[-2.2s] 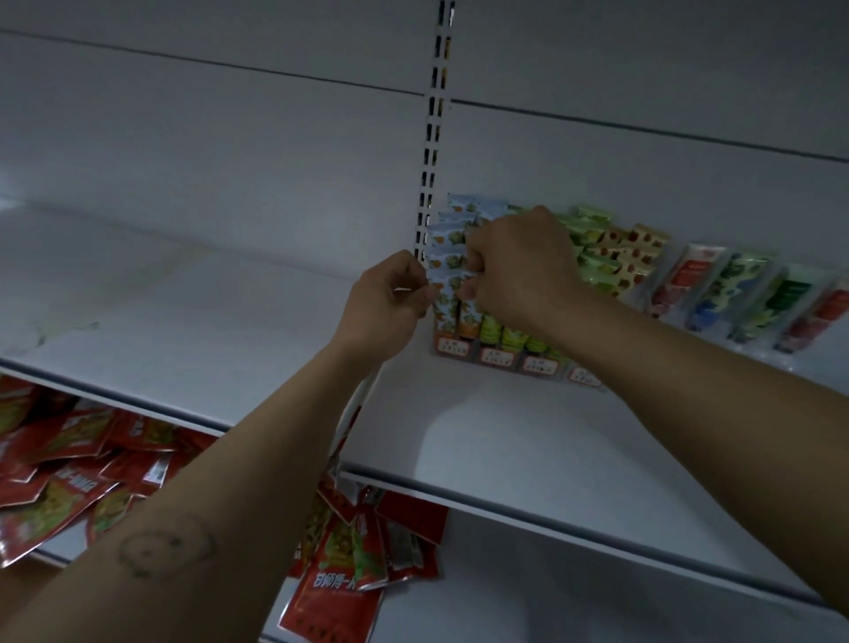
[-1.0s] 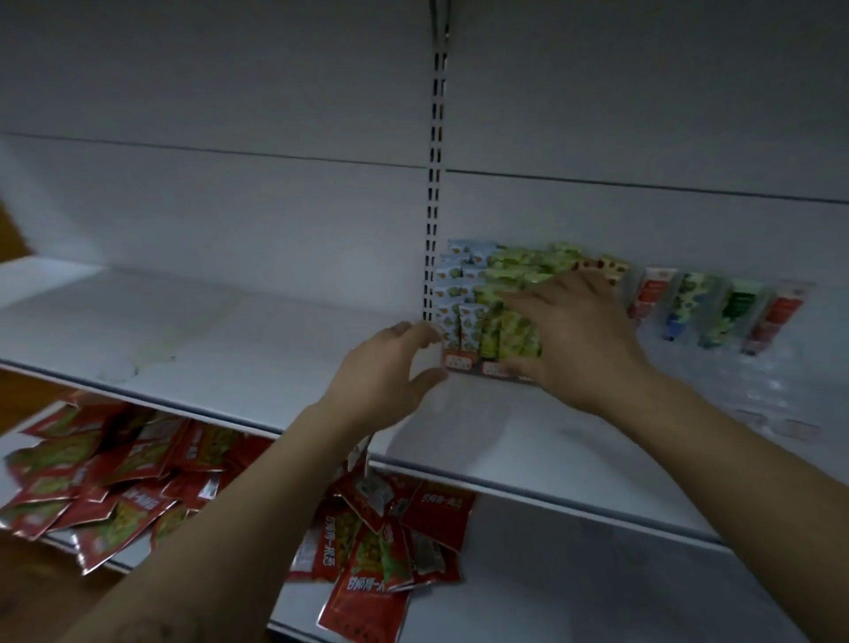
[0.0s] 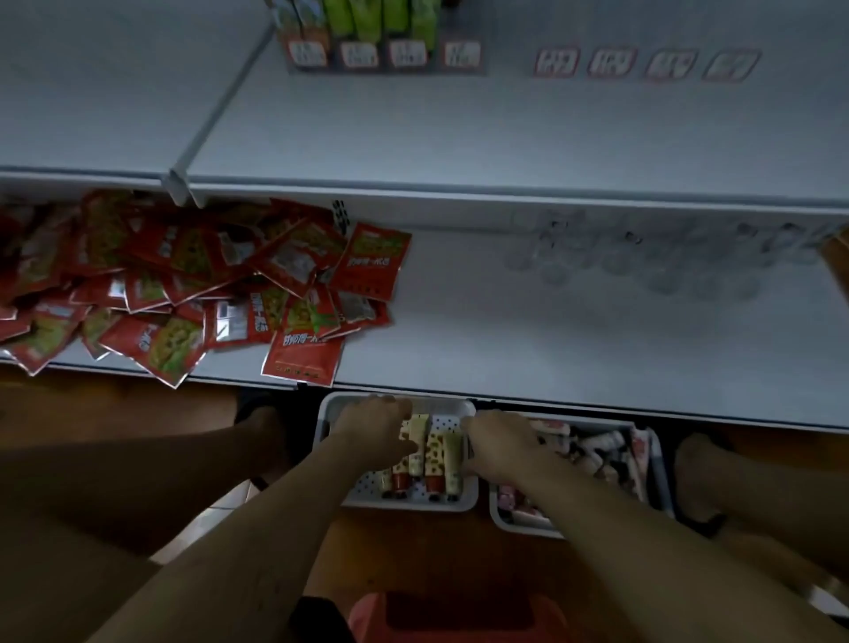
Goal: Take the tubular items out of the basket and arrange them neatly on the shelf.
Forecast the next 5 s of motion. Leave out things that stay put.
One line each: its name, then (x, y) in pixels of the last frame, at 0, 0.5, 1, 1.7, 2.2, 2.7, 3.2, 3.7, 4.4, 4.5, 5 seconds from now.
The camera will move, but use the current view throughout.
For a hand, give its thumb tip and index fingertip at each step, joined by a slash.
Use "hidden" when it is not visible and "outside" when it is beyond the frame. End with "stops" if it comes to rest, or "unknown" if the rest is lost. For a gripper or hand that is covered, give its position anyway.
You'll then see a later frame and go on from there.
cream strawberry-print tube: (385, 479) (379, 432) (380, 427) (391, 382) (449, 167) outside outside outside outside outside outside
cream strawberry-print tube: (452, 461) (449, 436) (426, 432) (437, 389) (506, 234) outside outside outside outside outside outside
left hand: (421, 440)/(411, 407) (390, 470)/(364, 435) (375, 461)/(372, 469) (397, 376)/(385, 375) (460, 165)/(439, 158) outside outside outside outside outside outside
right hand: (464, 464)/(470, 432) (450, 473)/(446, 445) (430, 461)/(420, 426) (427, 388)/(445, 386) (479, 196)/(492, 201) outside outside outside outside outside outside

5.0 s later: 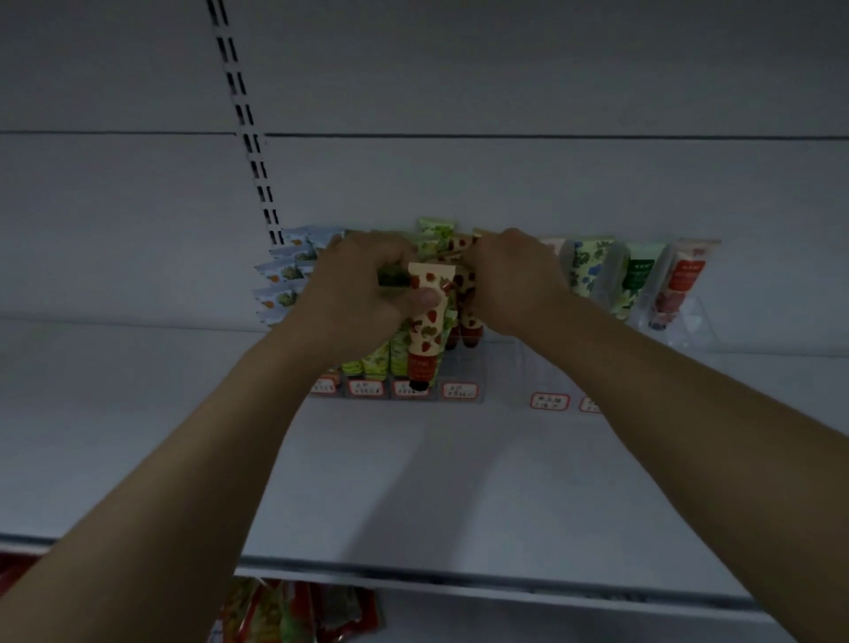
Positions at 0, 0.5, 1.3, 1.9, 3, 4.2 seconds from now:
cream strawberry-print tube: (426, 322) (468, 284) (465, 299) (447, 304) (462, 358) hidden
cream strawberry-print tube: (470, 305) hidden hidden hidden (485, 352) hidden
left hand: (436, 284)/(416, 284) (487, 255)/(461, 245) (430, 331)/(422, 280) (424, 326)/(411, 293) outside outside
right hand: (478, 282)/(479, 278) (471, 297)/(459, 227) (463, 307)/(458, 287) (474, 292)/(474, 304) outside outside

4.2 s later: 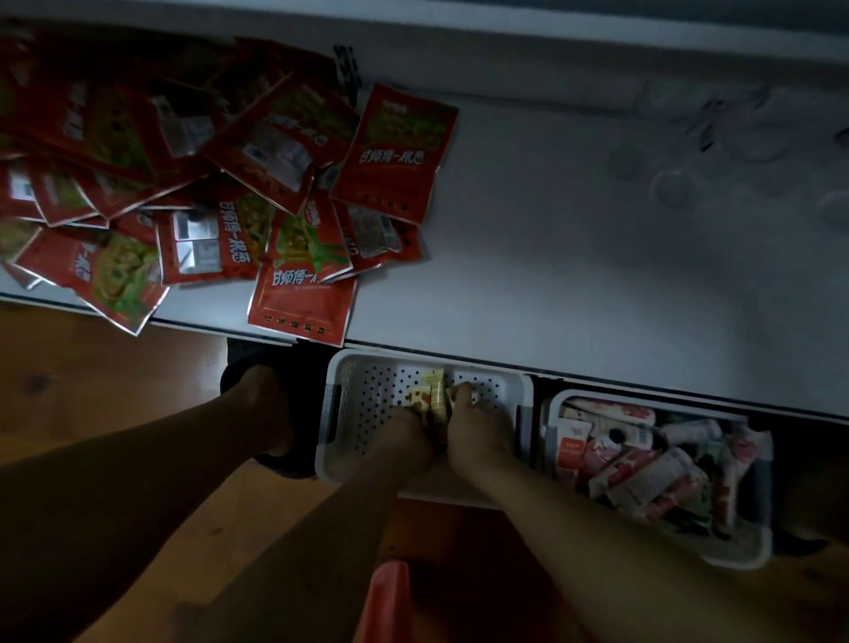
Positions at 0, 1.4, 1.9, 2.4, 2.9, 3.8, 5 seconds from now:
cream strawberry-print tube: (419, 402) hidden hidden hidden hidden outside hidden

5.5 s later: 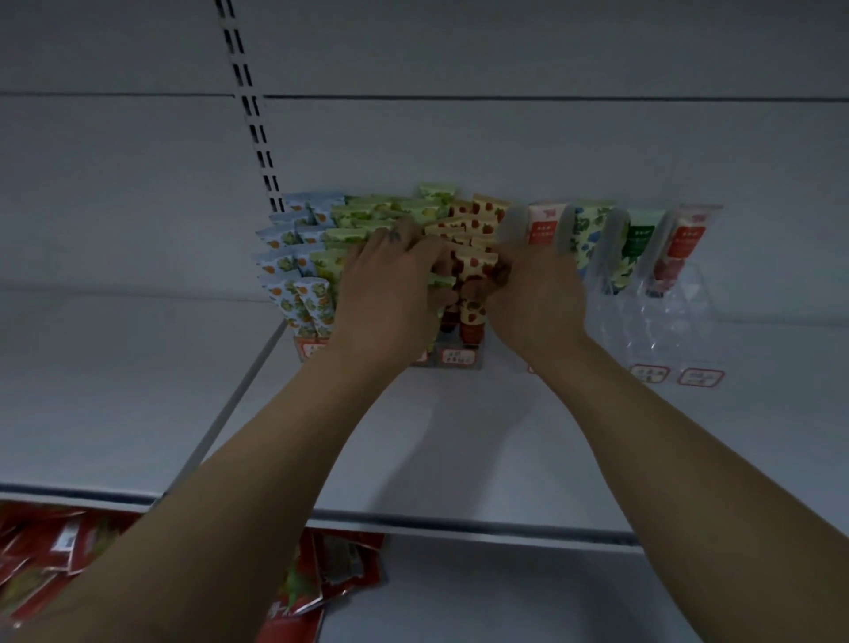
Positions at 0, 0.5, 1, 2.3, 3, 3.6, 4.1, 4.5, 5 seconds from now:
cream strawberry-print tube: (474, 297) (478, 295) (475, 318) stops
cream strawberry-print tube: hidden hidden hidden outside outside (477, 352) (460, 303) (456, 302) (452, 308)
left hand: (442, 292)/(432, 272) (443, 291)/(434, 274) (432, 422)/(425, 359) outside outside (446, 326)/(434, 300) (442, 297)/(432, 267) (431, 286)/(421, 272) (432, 288)/(421, 274)
right hand: (497, 279)/(490, 285) (489, 289)/(504, 301) (474, 397)/(495, 345) outside outside (467, 331)/(473, 292) (454, 286)/(467, 288) (463, 282)/(473, 294) (462, 278)/(470, 271)

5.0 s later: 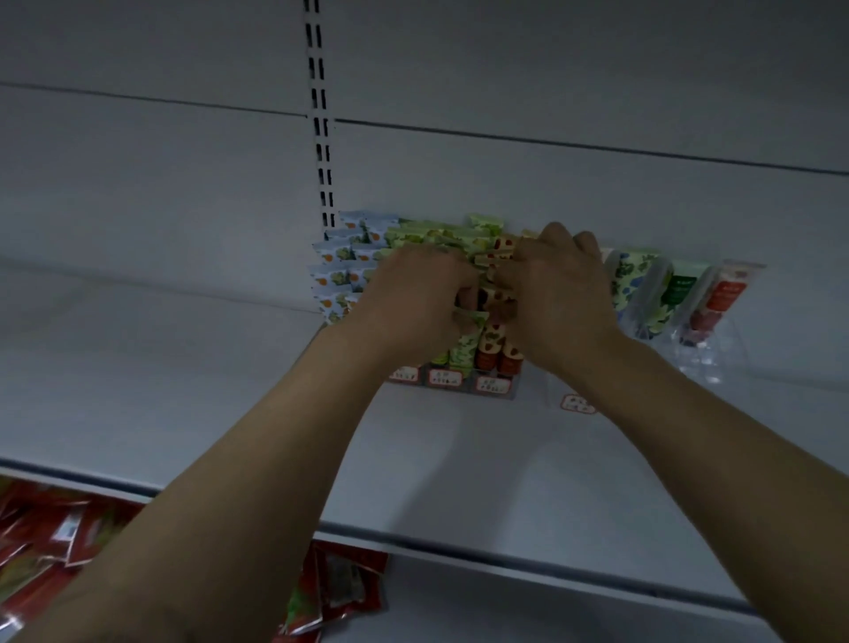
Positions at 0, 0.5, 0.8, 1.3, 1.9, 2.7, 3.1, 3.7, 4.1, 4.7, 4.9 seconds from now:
pink and red tube: outside outside outside outside outside outside outside outside outside (721, 440) (706, 376)
pink and red tube: hidden hidden hidden hidden hidden hidden hidden outside outside (825, 480) (837, 387)
left hand: (480, 316)/(470, 301) (483, 321)/(469, 305) (482, 316)/(472, 297) (460, 340)/(478, 292) outside outside outside outside outside (785, 467)/(740, 431) (749, 390)/(727, 371)
right hand: (508, 310)/(517, 303) (504, 324)/(504, 320) (512, 330)/(508, 318) (521, 351)/(514, 305) outside outside outside outside outside (791, 510)/(807, 512) (812, 408)/(827, 415)

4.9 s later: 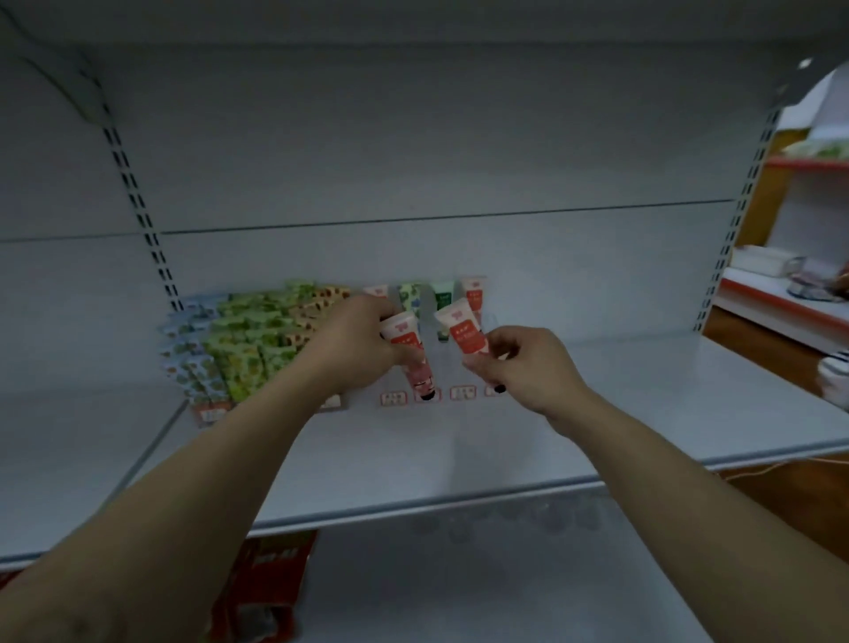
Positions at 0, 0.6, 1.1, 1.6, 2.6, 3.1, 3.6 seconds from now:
pink and red tube: (410, 353) (392, 295) (385, 299) (375, 301) (357, 297) stops
pink and red tube: (471, 341) (490, 290) (432, 308) (402, 295) (389, 287) (388, 287) (382, 289)
left hand: (425, 354)/(405, 346) (387, 298)/(374, 291) (382, 299)/(373, 286) (374, 296)/(375, 287) (380, 306)/(374, 291) (375, 310)/(362, 299) (368, 310)/(363, 296)
right hand: (463, 356)/(471, 358) (485, 287)/(488, 279) (432, 302)/(439, 302) (401, 294)/(407, 291) (394, 272)/(398, 277) (387, 274)/(402, 271) (388, 277)/(384, 276)

